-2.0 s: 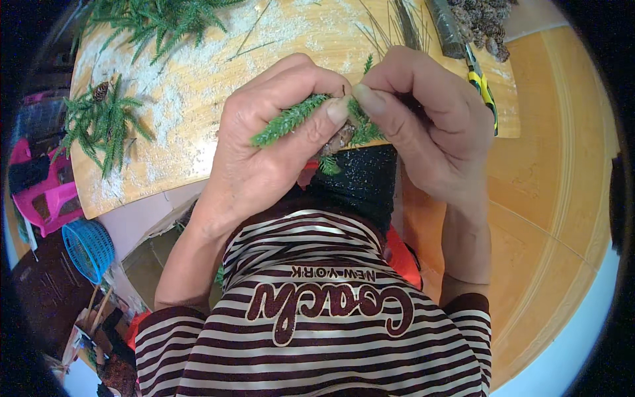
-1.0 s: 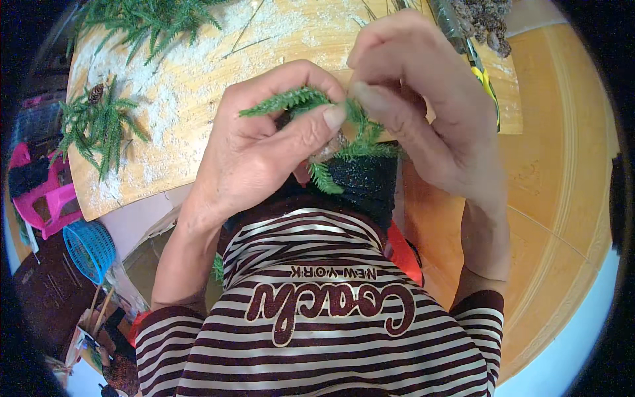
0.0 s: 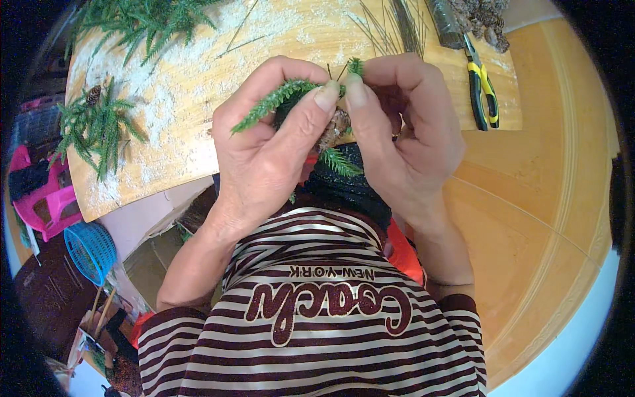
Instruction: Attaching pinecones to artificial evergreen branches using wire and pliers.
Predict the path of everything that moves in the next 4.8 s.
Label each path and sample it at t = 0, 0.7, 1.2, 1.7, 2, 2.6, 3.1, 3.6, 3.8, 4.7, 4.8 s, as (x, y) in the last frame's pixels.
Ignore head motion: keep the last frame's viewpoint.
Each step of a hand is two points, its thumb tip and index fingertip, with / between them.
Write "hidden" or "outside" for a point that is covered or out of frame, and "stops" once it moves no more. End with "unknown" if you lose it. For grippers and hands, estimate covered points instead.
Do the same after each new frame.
evergreen sprig with wired pinecone: (322, 119) (319, 127) (321, 123) (343, 140) (352, 146) (344, 147) (345, 147) (342, 159) (335, 155) (344, 133) (336, 133)
left hand: (331, 100)/(327, 84) (331, 107)/(329, 95) (331, 104)/(324, 90) (346, 118)/(343, 108) (354, 123)/(350, 112) (346, 132)/(349, 119) (348, 130)/(348, 113) (354, 137)/(357, 122) (343, 137)/(350, 123) (352, 112)/(361, 94) (347, 110)/(357, 91)
right hand: (353, 91)/(365, 67) (354, 100)/(350, 98) (362, 100)/(361, 97) (388, 101)/(391, 89) (374, 99)/(378, 86) (366, 100)/(379, 100) (375, 111)/(383, 105) (373, 140)/(374, 125) (365, 137)/(365, 119) (391, 104)/(387, 83) (397, 106)/(391, 84)

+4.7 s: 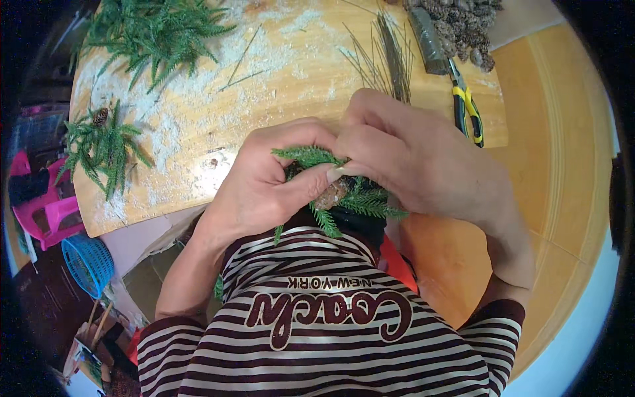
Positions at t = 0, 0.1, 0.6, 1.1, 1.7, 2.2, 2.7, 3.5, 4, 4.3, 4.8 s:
evergreen sprig with wired pinecone: (328, 189) (323, 191) (322, 209) (339, 177) (343, 198) (345, 181) (359, 213) (350, 191) (354, 194) (348, 195) (343, 182)
yellow and black needle-nose pliers: (463, 101) (463, 101) (463, 101) (463, 101) (463, 101) (463, 101) (463, 101) (463, 101) (458, 109) (457, 122) (453, 131)
left hand: (334, 171)/(341, 158) (330, 172)/(337, 158) (331, 194)/(337, 183) (330, 170)/(340, 158) (341, 185)/(347, 176) (340, 171)/(348, 158) (357, 200)/(365, 189) (355, 169)/(359, 153) (358, 173)/(360, 154) (354, 175)/(357, 157) (348, 158)/(349, 145)
right hand: (361, 166)/(358, 153) (365, 169)/(359, 157) (360, 195)/(359, 189) (358, 168)/(363, 165) (383, 191)/(371, 173) (380, 186)/(382, 186) (384, 195)/(384, 186) (472, 142)/(481, 138) (462, 146)/(475, 140) (458, 159)/(471, 151) (451, 164)/(463, 156)

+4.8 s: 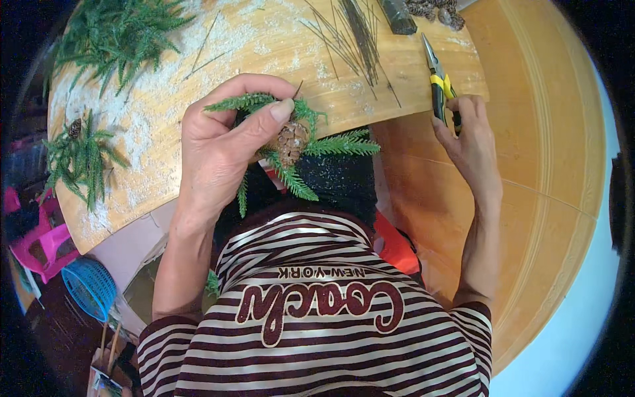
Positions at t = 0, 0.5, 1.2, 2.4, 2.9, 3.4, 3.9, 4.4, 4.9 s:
evergreen sprig with wired pinecone: (289, 138) (265, 145) (271, 142) (276, 149) (281, 150) (280, 152) (268, 155) (264, 164) (268, 164)
yellow and black needle-nose pliers: (440, 86) (440, 82) (390, 138) (355, 144) (354, 144) (351, 143) (346, 150) (340, 154) (340, 154)
left hand: (289, 107)/(291, 92) (269, 106)/(279, 91) (275, 105)/(278, 95) (276, 116)/(278, 107) (279, 117)/(281, 111) (275, 117)/(278, 115) (263, 125)/(266, 121) (261, 134)/(265, 128) (271, 133)/(271, 130)
right hand: (442, 119)/(455, 109) (458, 114)/(456, 103) (398, 180)/(392, 157) (377, 181)/(366, 168) (376, 182)/(364, 163) (373, 174)/(368, 157) (372, 186)/(365, 165) (366, 190)/(354, 176) (366, 188)/(359, 175)

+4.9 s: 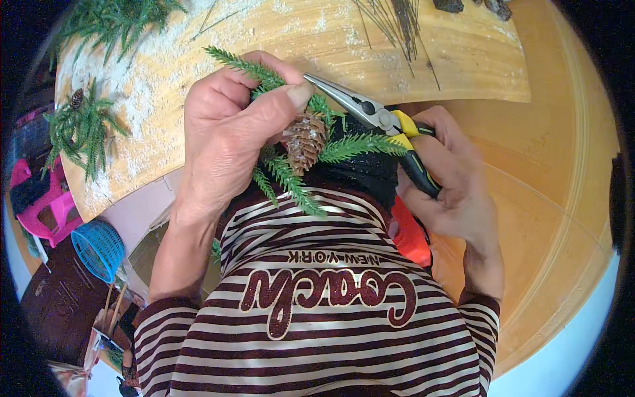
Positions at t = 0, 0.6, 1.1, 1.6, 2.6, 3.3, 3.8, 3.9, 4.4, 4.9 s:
evergreen sprig with wired pinecone: (300, 132) (301, 139) (296, 143) (300, 145) (304, 144) (302, 145) (303, 147) (304, 147) (308, 147) (309, 134)
yellow and black needle-nose pliers: (393, 129) (394, 136) (404, 136) (395, 139) (420, 138) (395, 147) (393, 148) (394, 149) (396, 151) (391, 138)
left hand: (308, 89)/(307, 87) (308, 101)/(307, 98) (297, 105)/(302, 92) (297, 107)/(302, 93) (300, 111)/(305, 101) (297, 119)/(306, 103) (301, 123)/(307, 107) (301, 123)/(310, 109) (305, 121)/(308, 107) (302, 112)/(303, 98)
right hand: (413, 174)/(407, 157) (412, 178)/(406, 163) (419, 182)/(409, 162) (414, 184)/(401, 160) (425, 191)/(415, 163) (422, 211)/(401, 179) (419, 202)/(406, 179) (420, 199)/(409, 180) (421, 194)/(412, 185) (406, 189)/(397, 174)

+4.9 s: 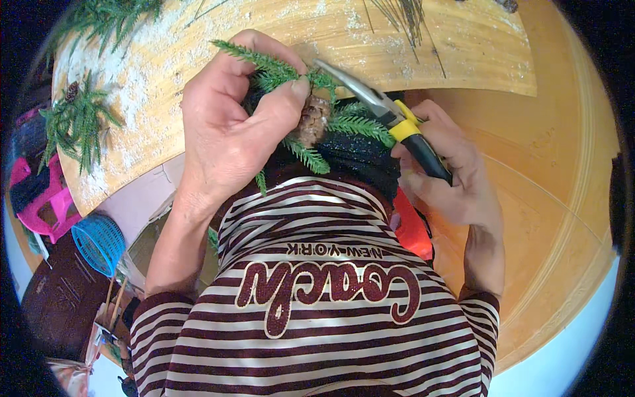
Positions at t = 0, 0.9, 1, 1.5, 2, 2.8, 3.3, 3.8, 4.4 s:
evergreen sprig with wired pinecone: (307, 111) (304, 91) (304, 88) (306, 78) (309, 77) (315, 78) (321, 78) (327, 77) (301, 88)
yellow and black needle-nose pliers: (398, 120) (392, 116) (392, 114) (392, 110) (387, 113) (388, 117) (388, 116) (393, 116) (410, 102)
left hand: (299, 86)/(299, 70) (292, 71)/(282, 53) (296, 70)/(283, 59) (295, 79)/(284, 60) (295, 81)/(294, 62) (301, 81)/(309, 70) (308, 83)/(317, 70) (311, 81)/(320, 68) (285, 56)/(281, 34)
right hand: (415, 176)/(405, 160) (407, 188)/(392, 146) (406, 186)/(391, 146) (401, 186)/(392, 144) (397, 185)/(388, 143) (396, 194)/(390, 146) (394, 176)/(395, 144) (407, 168)/(394, 146) (421, 167)/(400, 131)

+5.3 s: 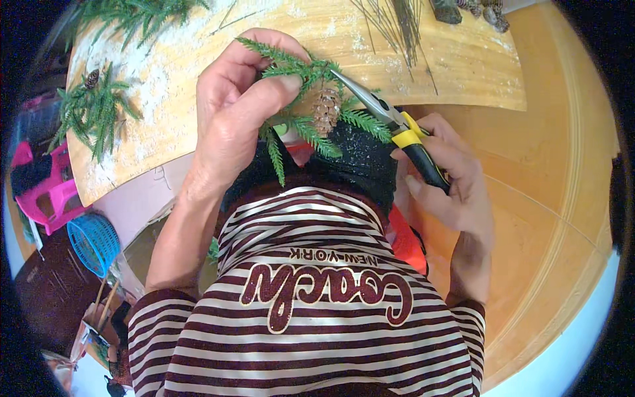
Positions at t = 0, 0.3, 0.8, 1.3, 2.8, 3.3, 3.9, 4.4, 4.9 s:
evergreen sprig with wired pinecone: (317, 101) (311, 106) (349, 74) (363, 68) (259, 103) (72, 103) (77, 110) (86, 111) (49, 132)
yellow and black needle-nose pliers: (401, 127) (398, 129) (493, 95) (527, 79) (480, 29) stops
evergreen sprig with dark pinecone: (96, 101) (96, 101) (96, 101) (96, 101) (96, 101) (96, 101) (96, 101) (102, 84) (55, 107)
left hand: (288, 78)/(300, 51) (284, 85)/(297, 60) (311, 48)/(319, 26) (316, 36)/(320, 14) (219, 70)/(237, 36) (42, 114)/(44, 98) (72, 122)/(53, 101) (78, 125)/(65, 92) (42, 141)/(33, 117)
right hand: (417, 186)/(400, 157) (412, 188)/(398, 157) (482, 143)/(480, 126) (524, 105)/(530, 98) (286, 56)/(291, 55) (282, 43)/(274, 44) (259, 80)/(273, 83) (262, 110)/(276, 108) (284, 108)/(294, 110)

